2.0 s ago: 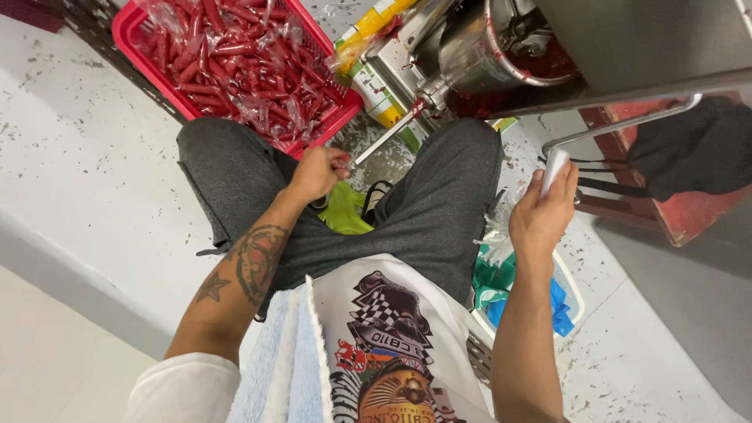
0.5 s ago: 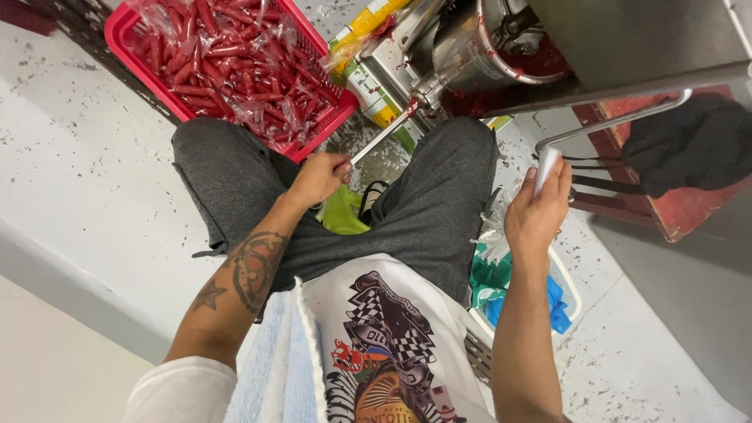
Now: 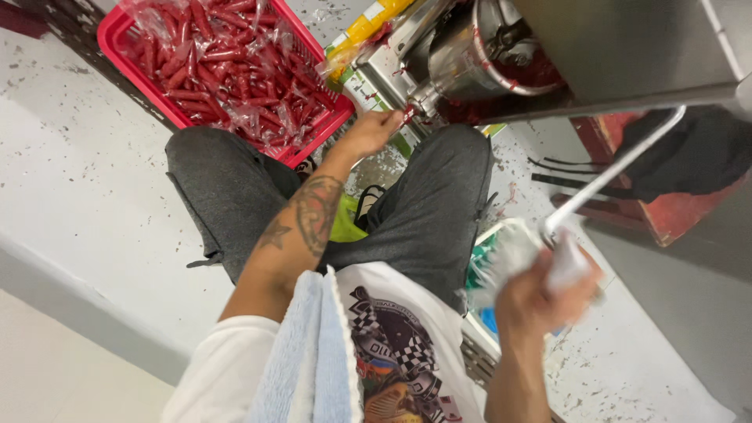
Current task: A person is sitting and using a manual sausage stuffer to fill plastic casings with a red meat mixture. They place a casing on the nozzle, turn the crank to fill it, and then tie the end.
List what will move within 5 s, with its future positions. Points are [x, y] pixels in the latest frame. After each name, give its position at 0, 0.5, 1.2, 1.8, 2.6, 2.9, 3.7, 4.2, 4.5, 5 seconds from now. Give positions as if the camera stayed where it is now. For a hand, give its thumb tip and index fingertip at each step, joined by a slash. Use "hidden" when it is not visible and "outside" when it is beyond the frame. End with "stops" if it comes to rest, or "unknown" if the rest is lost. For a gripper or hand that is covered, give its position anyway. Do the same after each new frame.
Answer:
metal crank handle: [611, 173] [602, 159] [593, 146] [632, 111] [738, 66] [738, 66] hidden hidden hidden [599, 145]
bundle of clear plastic casings: [526, 264] [654, 146] [510, 238] [552, 186] [421, 231] [424, 236] [449, 221] [449, 218] [646, 159] [504, 234]
plastic sausage casing: [390, 123] [363, 153] [335, 176] [337, 177] hidden hidden hidden hidden hidden hidden
plastic sausage casing: hidden hidden hidden hidden hidden [413, 192] [321, 158] [343, 168] [400, 115] [362, 156]
left hand: [408, 121]/[404, 130] [389, 150]/[386, 147] [359, 165]/[355, 170] [356, 175]/[356, 171] [430, 191]/[420, 177] [418, 182]/[419, 177] [321, 172]/[323, 165] [345, 180]/[345, 176] [409, 115]/[401, 141] [374, 152]/[376, 156]
right hand: [547, 258]/[567, 255] [730, 196]/[735, 186] [547, 190]/[541, 204] [584, 138]/[581, 146] [396, 205]/[409, 190] [421, 196]/[421, 204] [477, 173]/[466, 188] [480, 173]/[467, 188] [750, 136]/outside [530, 193]/[537, 188]

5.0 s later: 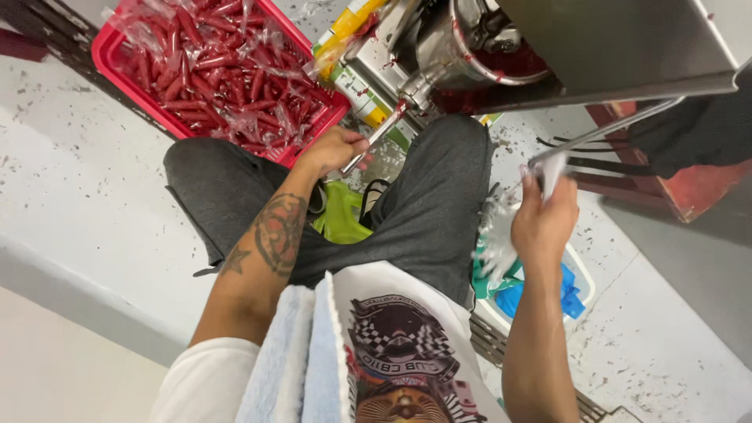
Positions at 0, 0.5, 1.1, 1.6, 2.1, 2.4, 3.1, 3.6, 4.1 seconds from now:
metal crank handle: [602, 130] [633, 174] [635, 176] [626, 167] [623, 107] [632, 89] [589, 83] stops
bundle of clear plastic casings: [508, 229] [553, 301] [557, 308] [537, 291] [525, 208] [524, 203] [418, 245] [425, 235] [444, 227]
plastic sausage casing: [358, 157] [339, 176] [328, 187] [331, 188] [339, 183] [349, 167] hidden hidden hidden
plastic sausage casing: hidden hidden hidden hidden hidden hidden hidden [407, 177] [367, 199]
left hand: [370, 153]/[373, 156] [361, 164]/[365, 170] [348, 175]/[352, 183] [352, 176]/[356, 181] [348, 186]/[360, 171] [352, 178]/[361, 170] [434, 204]/[422, 185] [412, 180]/[412, 169] [362, 187]/[354, 174]
right hand: [533, 185]/[540, 178] [590, 271]/[611, 257] [595, 271]/[620, 260] [568, 255]/[582, 242] [545, 160]/[549, 160] [550, 158]/[559, 154] [415, 207]/[419, 216] [421, 195]/[422, 201] [456, 173]/[455, 198]

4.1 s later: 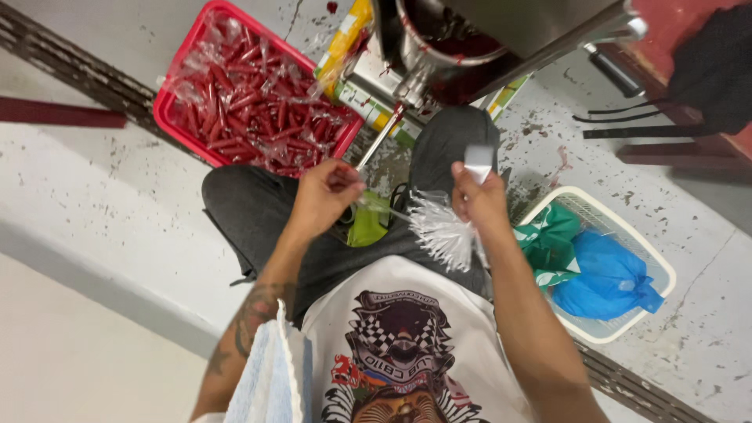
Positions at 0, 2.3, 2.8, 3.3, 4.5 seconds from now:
metal crank handle: [602, 51] hidden hidden [728, 39] [592, 67]
bundle of clear plastic casings: [452, 221] hidden hidden [729, 256] [422, 237]
plastic sausage casing: [374, 202] [360, 181] [350, 189] [346, 194] hidden
left hand: [368, 191]/[359, 180] [374, 166]/[377, 169] [366, 175]/[370, 178] [364, 187]/[367, 184] [423, 184]/[417, 180]

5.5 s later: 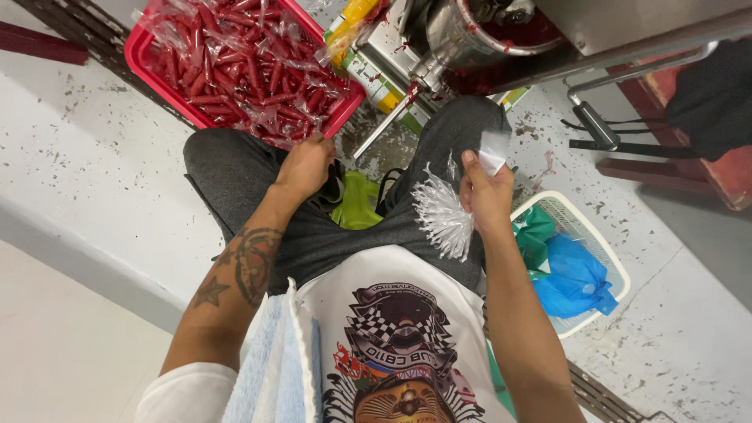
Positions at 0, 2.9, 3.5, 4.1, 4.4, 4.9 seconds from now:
metal crank handle: [623, 78] hidden [596, 103] [611, 99] stops
bundle of clear plastic casings: [456, 206] hidden [511, 213] [431, 211] [423, 207] [422, 218]
plastic sausage casing: [328, 150] [347, 156] [350, 158] hidden hidden hidden
left hand: [330, 168]/[331, 160] [362, 158]/[367, 162] [358, 166]/[365, 169] [379, 165]/[382, 173] [437, 198]/[428, 180] [414, 179]/[416, 169]

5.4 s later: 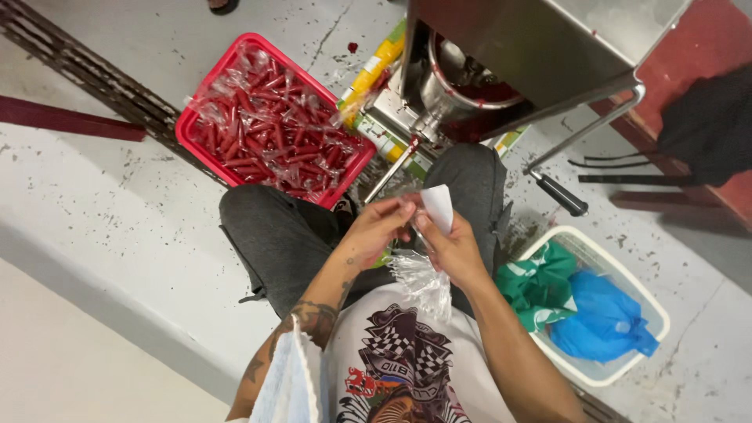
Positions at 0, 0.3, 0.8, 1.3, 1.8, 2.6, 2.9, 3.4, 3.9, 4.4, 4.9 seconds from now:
metal crank handle: [576, 137] [576, 137] [576, 137] [576, 137] [587, 137] [616, 130] [606, 143] [617, 133] [619, 101] hidden hidden
bundle of clear plastic casings: [425, 261] [450, 243] [462, 245] [461, 242] [524, 238] [552, 224] [539, 255] [544, 245] [548, 218] [429, 258] [437, 257]
plastic sausage casing: [408, 202] [398, 229] [348, 216] [361, 208] [398, 160] [376, 199] [365, 211] [364, 214] [367, 209] hidden hidden
left hand: [416, 212]/[420, 203] [391, 213]/[377, 213] [351, 208]/[346, 205] [367, 217]/[366, 211] [412, 158]/[403, 173] [391, 189]/[394, 196] [383, 197]/[385, 201] [381, 201]/[383, 207] [376, 216]/[384, 209] [420, 216]/[411, 206] [412, 203]/[407, 203]
right hand: [420, 222]/[423, 227] [458, 205]/[458, 217] [468, 202]/[469, 213] [466, 203]/[467, 213] [548, 208]/[548, 209] [585, 166]/[576, 177] [567, 202]/[561, 216] [574, 189]/[567, 204] [572, 164]/[566, 165] [418, 221]/[420, 229] [432, 219]/[434, 227]

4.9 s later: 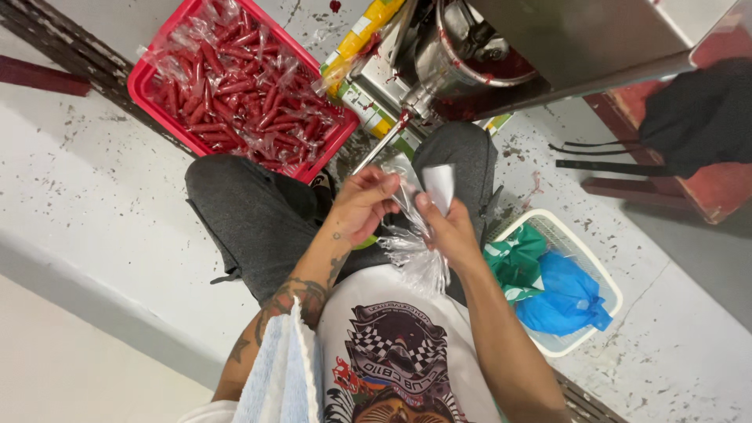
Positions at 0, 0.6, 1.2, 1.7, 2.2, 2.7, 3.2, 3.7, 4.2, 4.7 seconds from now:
metal crank handle: hidden hidden hidden hidden [620, 103] [634, 162] [655, 167] [624, 171] [710, 168] [620, 93]
bundle of clear plastic casings: [423, 241] [423, 225] [448, 222] [492, 211] [550, 194] [574, 298] [607, 305] [559, 293] [650, 265] [490, 247]
plastic sausage casing: [402, 182] [391, 183] [327, 172] [363, 166] [374, 156] [360, 178] [342, 192] [346, 196] [338, 200] [349, 185]
left hand: [399, 184]/[394, 184] [382, 184]/[379, 180] [330, 188]/[331, 179] [372, 174]/[368, 178] [373, 169]/[375, 171] [371, 171]/[375, 164] [359, 183]/[363, 189] [359, 181]/[364, 191] [353, 186]/[358, 194] [359, 193]/[362, 188]
right hand: [419, 201]/[421, 210] [435, 179]/[430, 191] [470, 173]/[469, 192] [526, 177]/[528, 177] [578, 145]/[590, 133] [603, 270]/[619, 267] [646, 286]/[671, 277] [578, 259]/[617, 266] [743, 318]/[718, 283] [493, 211]/[502, 208]

